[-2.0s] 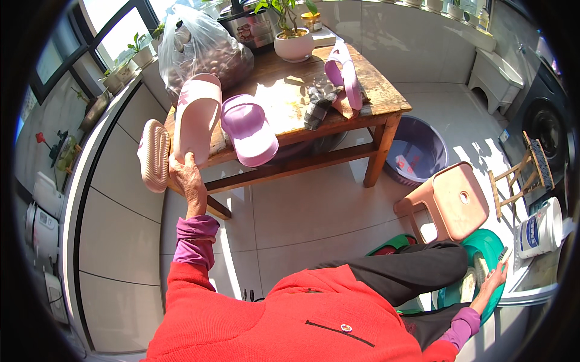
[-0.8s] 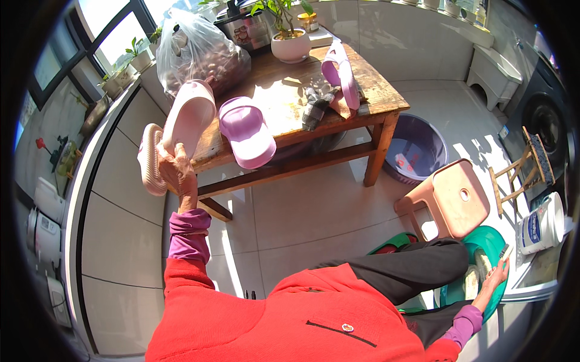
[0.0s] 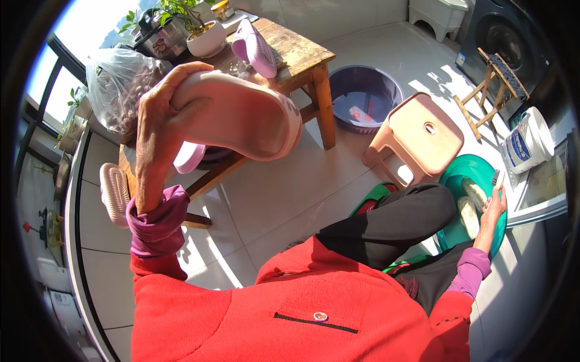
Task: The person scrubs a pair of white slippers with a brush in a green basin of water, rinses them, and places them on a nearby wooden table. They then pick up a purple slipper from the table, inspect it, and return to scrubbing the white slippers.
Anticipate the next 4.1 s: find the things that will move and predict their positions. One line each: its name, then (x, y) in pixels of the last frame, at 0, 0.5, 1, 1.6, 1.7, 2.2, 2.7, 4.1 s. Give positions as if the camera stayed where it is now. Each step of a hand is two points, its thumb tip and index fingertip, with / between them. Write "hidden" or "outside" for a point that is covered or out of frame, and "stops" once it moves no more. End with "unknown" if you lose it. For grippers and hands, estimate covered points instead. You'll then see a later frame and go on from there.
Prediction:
pale pink slipper with OK print: (237, 114) (277, 110) (265, 195) (112, 108) (121, 130) (134, 143) (141, 142) (139, 140)
left hand: (202, 102)/(207, 73) (213, 119)/(217, 93) (249, 190)/(252, 174) (127, 151)/(119, 147) (132, 158)/(125, 156) (141, 175)/(131, 176) (146, 170)/(135, 174) (144, 172)/(126, 167)

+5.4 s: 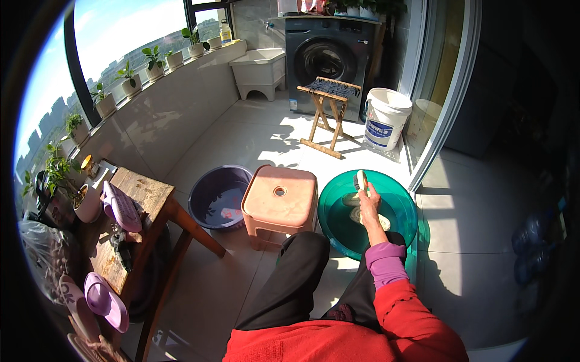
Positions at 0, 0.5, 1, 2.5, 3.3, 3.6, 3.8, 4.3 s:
left hand: (162, 327)/(153, 325) (163, 326)/(155, 325) (163, 326)/(156, 324) (155, 324)/(152, 323) (113, 330)/(118, 334) (115, 328)/(121, 331) (112, 328)/(125, 325) (111, 316)/(120, 311)
right hand: (359, 191)/(366, 184) (360, 191)/(366, 183) (360, 191)/(366, 182) (360, 190)/(367, 180) (367, 187)/(371, 178) (370, 183)/(375, 175) stops

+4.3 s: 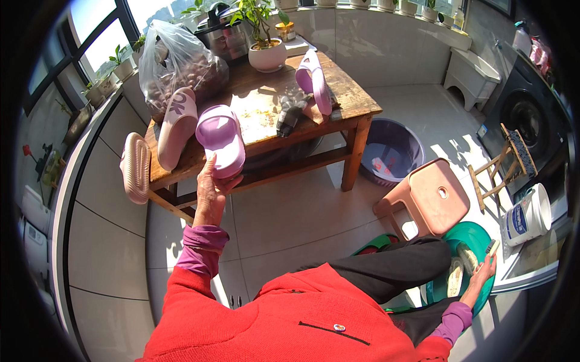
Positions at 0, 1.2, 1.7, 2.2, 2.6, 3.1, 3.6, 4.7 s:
purple slipper: (221, 141) (242, 130) (265, 108) (337, 144) (400, 173) (432, 204) (425, 210) (417, 200)
white scrub brush: (493, 248) (493, 248) (493, 249) (494, 249) (495, 254) (501, 268) (505, 277) (506, 273)
left hand: (212, 154)/(224, 156) (233, 162)/(237, 152) (251, 158)/(252, 137) (311, 174)/(320, 168) (371, 186)/(381, 191) (419, 197)/(425, 204) (413, 207)/(422, 216) (376, 214)/(376, 208)
right hand: (491, 253)/(496, 253) (491, 253)/(495, 252) (491, 254)/(496, 253) (490, 255)/(496, 254) (492, 260)/(498, 259) (497, 273)/(502, 273) (500, 283)/(505, 283) (502, 280)/(507, 280)

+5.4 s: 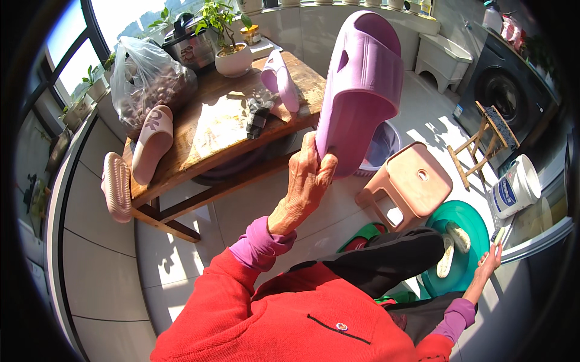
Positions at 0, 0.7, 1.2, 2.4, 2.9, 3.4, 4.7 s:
purple slipper: (358, 95) (190, 78) (180, 88) (184, 92) (184, 92) (185, 93) (191, 92)
white scrub brush: (498, 236) (491, 228) (491, 229) (489, 227) (489, 228) (488, 229) (489, 234)
left hand: (329, 155)/(323, 138) (193, 107)/(193, 114) (189, 111)/(186, 114) (200, 105)/(194, 110) (198, 106)/(191, 114) (198, 113)/(193, 116) (292, 94)/(274, 92)
right hand: (496, 243)/(501, 242) (489, 236)/(494, 234) (488, 235)/(494, 233) (487, 234)/(493, 232) (487, 236)/(493, 233) (486, 236)/(492, 234) (487, 241)/(492, 239)

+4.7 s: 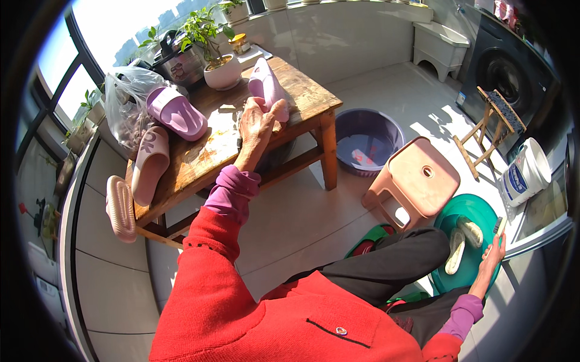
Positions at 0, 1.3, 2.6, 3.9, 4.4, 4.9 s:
purple slipper: (268, 90) (296, 91) (312, 109) (309, 108) (309, 108) (297, 101)
white scrub brush: (500, 227) (500, 227) (500, 228) (500, 228) (500, 227) (494, 215)
left hand: (280, 103)/(262, 103) (257, 122)/(265, 115) (296, 150)/(304, 129) (282, 133)/(299, 144) (296, 126)/(306, 135) (301, 137)/(305, 141)
right hand: (499, 235)/(504, 232) (498, 235)/(503, 231) (498, 236)/(504, 233) (498, 235)/(504, 231) (498, 236)/(504, 232) (494, 223)/(499, 220)

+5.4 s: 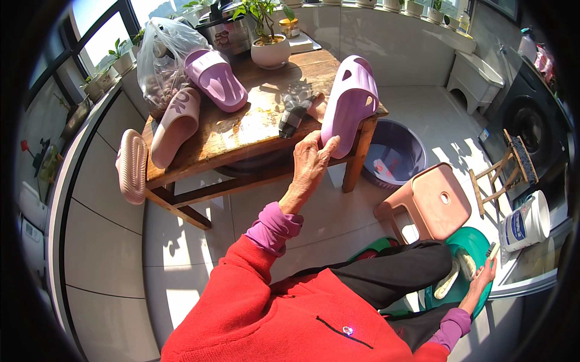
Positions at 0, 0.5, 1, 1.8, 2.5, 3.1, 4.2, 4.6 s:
purple slipper: (349, 106) (288, 66) (263, 56) (264, 67) (268, 69) (268, 71) (263, 70) (262, 70)
left hand: (337, 140)/(329, 142) (288, 90)/(289, 94) (261, 80)/(261, 83) (262, 91)/(264, 91) (261, 94)/(264, 94) (255, 95)/(254, 99) (253, 96)/(249, 99) (248, 94)/(247, 97)

